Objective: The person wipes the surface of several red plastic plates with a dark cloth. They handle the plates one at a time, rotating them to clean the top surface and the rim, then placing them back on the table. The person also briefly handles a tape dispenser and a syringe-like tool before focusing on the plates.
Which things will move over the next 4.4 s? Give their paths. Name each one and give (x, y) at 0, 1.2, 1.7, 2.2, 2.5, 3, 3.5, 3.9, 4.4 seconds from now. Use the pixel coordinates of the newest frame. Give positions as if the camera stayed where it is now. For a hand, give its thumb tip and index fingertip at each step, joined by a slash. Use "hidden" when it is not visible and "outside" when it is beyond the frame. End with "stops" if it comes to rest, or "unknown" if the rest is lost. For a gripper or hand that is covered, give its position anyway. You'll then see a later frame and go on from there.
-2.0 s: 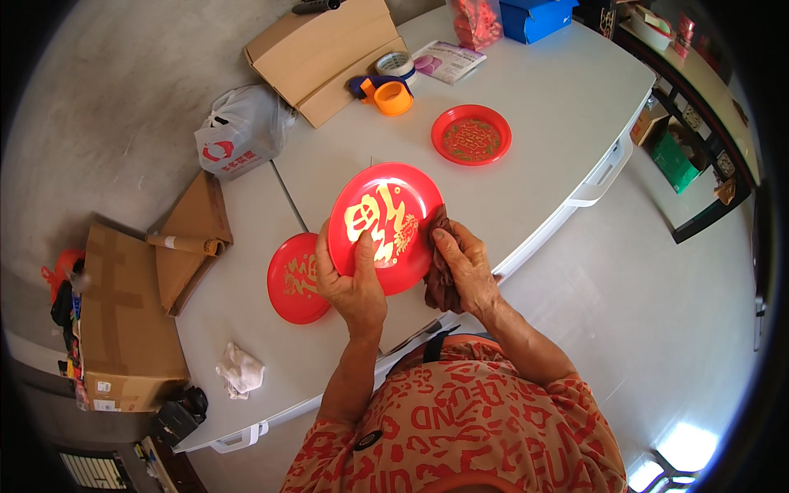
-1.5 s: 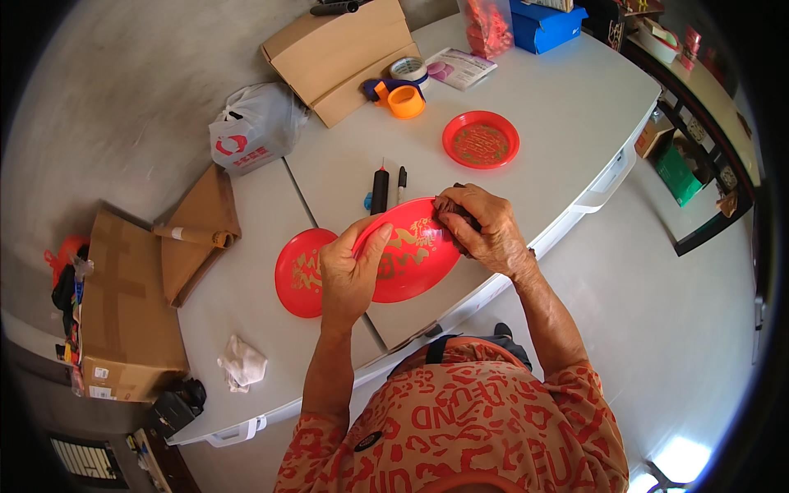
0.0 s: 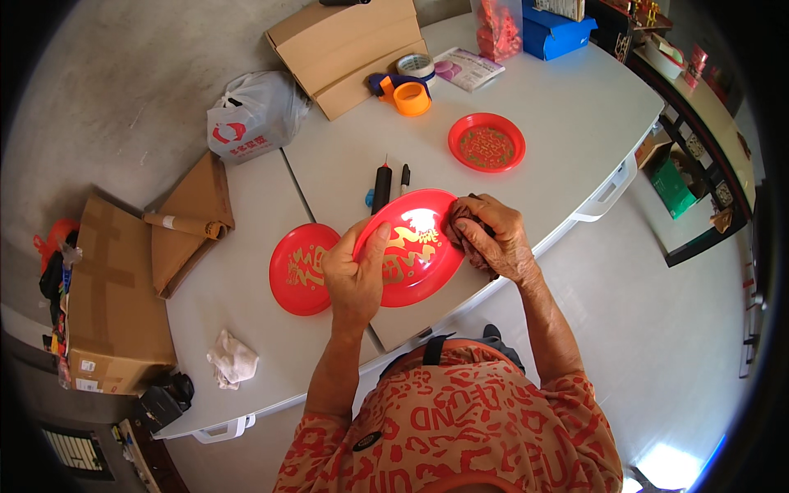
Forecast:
red plate with gold character: (409, 248) (405, 226) (417, 262) (411, 263) (419, 270) (404, 251) (403, 239) (390, 227) (413, 232)
dark brown cloth: (466, 229) (458, 217) (434, 220) (455, 233) (450, 235) (450, 231) (456, 221) (471, 252) (439, 215)
left hand: (384, 228)/(384, 219) (374, 221)/(357, 198) (396, 228)/(395, 221) (383, 234)/(382, 225) (396, 241)/(394, 230) (369, 232)/(368, 223) (359, 224)/(358, 214) (344, 217)/(350, 218) (372, 219)/(376, 220)
right hand: (459, 225)/(456, 206) (456, 199)/(453, 191) (429, 217)/(424, 199) (454, 226)/(449, 211) (446, 224)/(442, 208) (449, 213)/(448, 202) (458, 206)/(459, 191) (430, 269)/(426, 241) (439, 232)/(435, 204)

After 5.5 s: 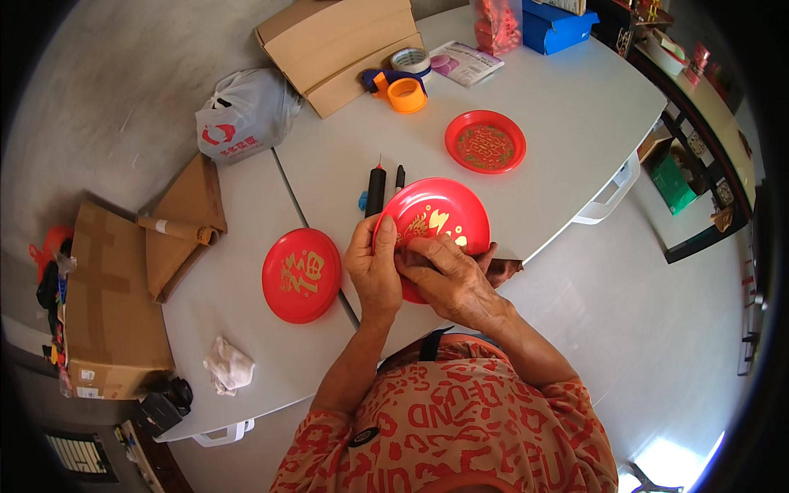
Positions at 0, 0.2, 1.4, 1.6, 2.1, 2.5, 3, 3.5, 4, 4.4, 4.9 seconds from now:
red plate with gold character: (432, 238) (436, 237) (423, 211) (433, 197) (470, 130) (485, 137) (492, 138) (481, 121) (500, 139) stops
dark brown cloth: (456, 265) (452, 251) (455, 212) (453, 234) (485, 254) (481, 256) (483, 256) (486, 254) (483, 256) (481, 256) (487, 251)
left hand: (385, 222)/(396, 220) (388, 220)/(398, 220) (372, 205)/(378, 212) (375, 200)/(382, 206) (396, 134)/(399, 142) (427, 131)/(428, 136) (438, 132)/(443, 134) (427, 131)/(436, 145) (449, 133)/(450, 140) (461, 133)/(436, 128) (284, 260)/(263, 255)
right hand: (419, 281)/(404, 262) (421, 254)/(412, 236) (456, 222)/(452, 205) (452, 246)/(444, 229) (482, 235)/(478, 223) (477, 243)/(474, 228) (479, 243)/(475, 227) (479, 239)/(476, 221) (477, 236)/(475, 215) (476, 236)/(475, 216) (488, 223)/(484, 210)

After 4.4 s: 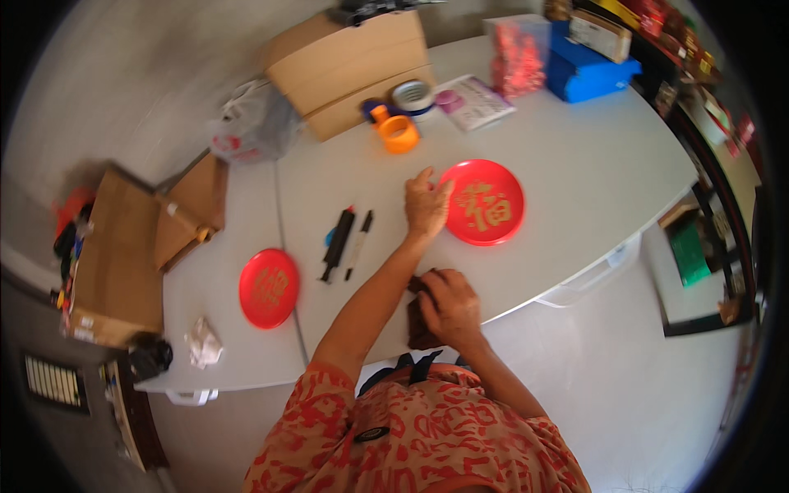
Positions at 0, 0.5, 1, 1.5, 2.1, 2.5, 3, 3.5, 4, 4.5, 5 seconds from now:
red plate with gold character: (269, 287) (269, 287) (272, 282) (233, 275) (389, 290) (397, 290) stops
dark brown cloth: (424, 314) (434, 310) (438, 299) (435, 290) (431, 293) (427, 275) (384, 287) (433, 257) (379, 267) (432, 291) (429, 284)
left hand: (451, 182)/(430, 171) (266, 264)/(250, 255) (259, 274)/(254, 273) (226, 263)/(223, 260) (372, 272)/(377, 249) (377, 269)/(388, 256) (357, 260)/(386, 271) (365, 263)/(391, 268) (362, 264)/(390, 256) stops
right hand: (426, 294)/(428, 276) (442, 285)/(441, 271) (443, 278)/(451, 253) (424, 312)/(428, 272) (432, 308)/(445, 283) (427, 292)/(432, 268) (376, 297)/(372, 282) (427, 268)/(433, 249) (383, 277)/(379, 259) (432, 305)/(437, 291) (432, 292)/(435, 280)

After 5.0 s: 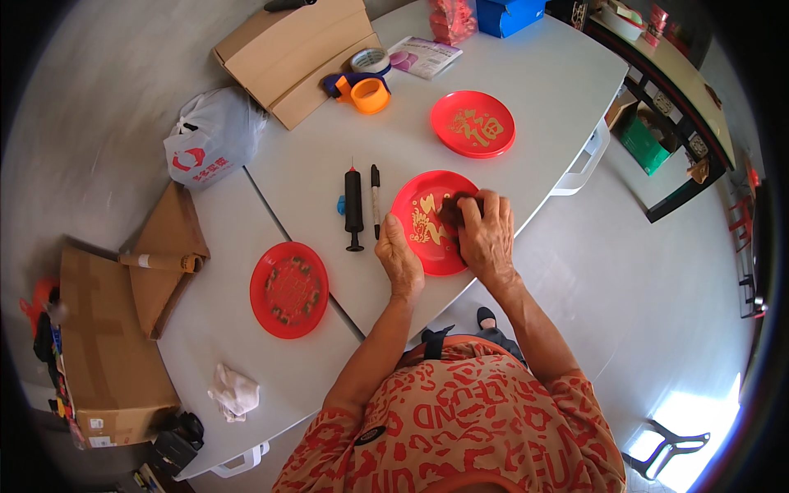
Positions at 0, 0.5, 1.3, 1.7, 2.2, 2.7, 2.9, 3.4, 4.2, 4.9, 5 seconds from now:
red plate with gold character: (438, 223) (442, 223) (440, 224) (438, 222) (439, 223) (438, 222) (437, 223) (444, 226) (435, 221) (423, 216) (426, 214)
dark brown cloth: (456, 213) (429, 250) (423, 252) (442, 251) (440, 192) (453, 259) (437, 206) (404, 213) (491, 255) (452, 261) (451, 252)
left hand: (384, 216)/(408, 210) (383, 217)/(411, 219) (388, 210)/(412, 203) (393, 210)/(410, 205) (389, 214)/(409, 207) (386, 214)/(408, 214) (386, 214)/(410, 212) (377, 215)/(407, 203) (390, 214)/(402, 204) (373, 226)/(385, 213) (380, 223)/(382, 208)
right hand: (461, 220)/(461, 205) (432, 263)/(423, 250) (423, 263)/(410, 252) (441, 258)/(431, 242) (444, 197)/(439, 177) (460, 249)/(452, 230) (447, 221)/(442, 193) (406, 225)/(395, 205) (497, 260)/(493, 226) (458, 282)/(446, 257) (462, 270)/(448, 248)

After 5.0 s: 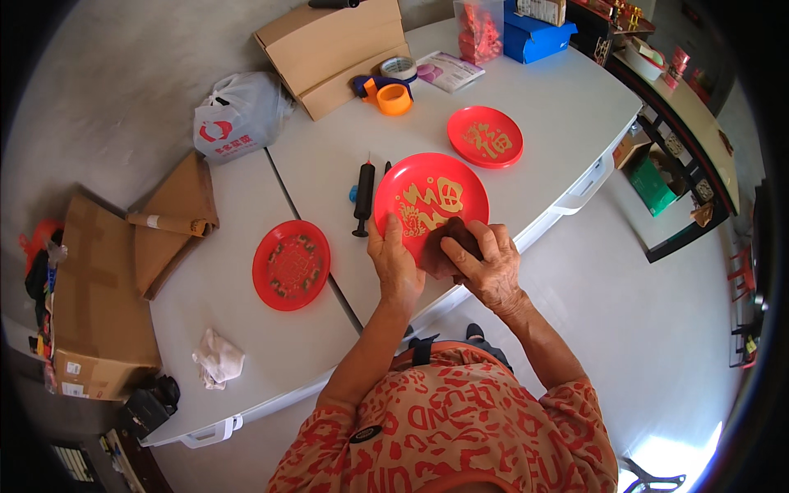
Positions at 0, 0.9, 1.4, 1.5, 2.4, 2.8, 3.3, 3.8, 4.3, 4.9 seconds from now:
red plate with gold character: (430, 210) (453, 206) (429, 223) (430, 220) (424, 226) (427, 227) (418, 223) (410, 222) (400, 215) (416, 232)
dark brown cloth: (449, 248) (448, 223) (460, 201) (430, 212) (459, 201) (411, 232) (412, 210) (437, 209) (387, 259) (391, 250)
left hand: (387, 211)/(392, 199) (453, 245)/(448, 224) (433, 246)/(423, 223) (429, 243)/(416, 216) (418, 248)/(409, 215) (422, 250)/(416, 226) (420, 244)/(410, 218) (413, 246)/(404, 223) (348, 228)/(380, 212) (363, 242)/(390, 221)
right hand: (457, 268)/(447, 243) (434, 238)/(449, 214) (460, 194)/(457, 168) (437, 221)/(429, 192) (451, 203)/(446, 177) (408, 251)/(396, 224) (414, 227)/(412, 195) (441, 197)/(439, 175) (397, 268)/(382, 234) (388, 256)/(379, 226)

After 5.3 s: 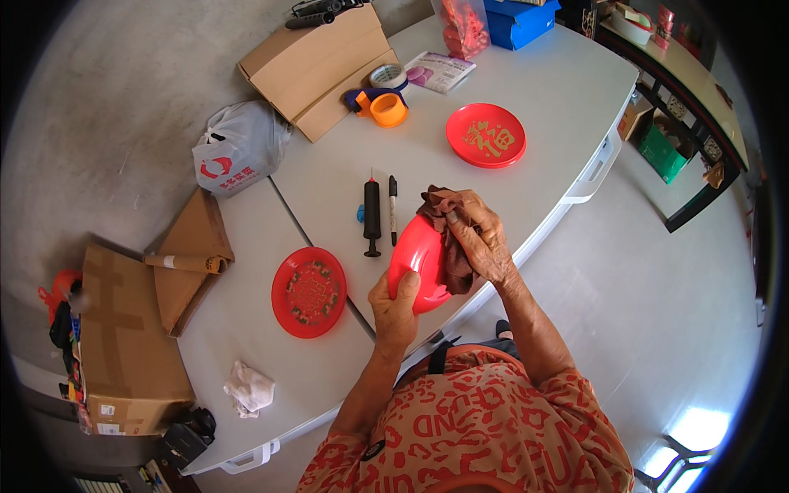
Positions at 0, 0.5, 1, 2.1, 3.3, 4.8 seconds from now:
red plate with gold character: (424, 261) (413, 277) (417, 259) (403, 238) (421, 248) (423, 207)
dark brown cloth: (450, 238) (417, 257) (473, 253) (439, 274) (441, 231) (409, 240)
left hand: (412, 271)/(417, 258) (437, 286)/(427, 271) (421, 286)/(409, 260) (392, 257)/(383, 226) (386, 244)/(410, 223) (360, 227)/(389, 200)
right hand: (447, 221)/(435, 201) (418, 280)/(404, 241) (474, 242)/(472, 206) (437, 283)/(443, 239) (430, 215)/(421, 181) (414, 245)/(392, 212)

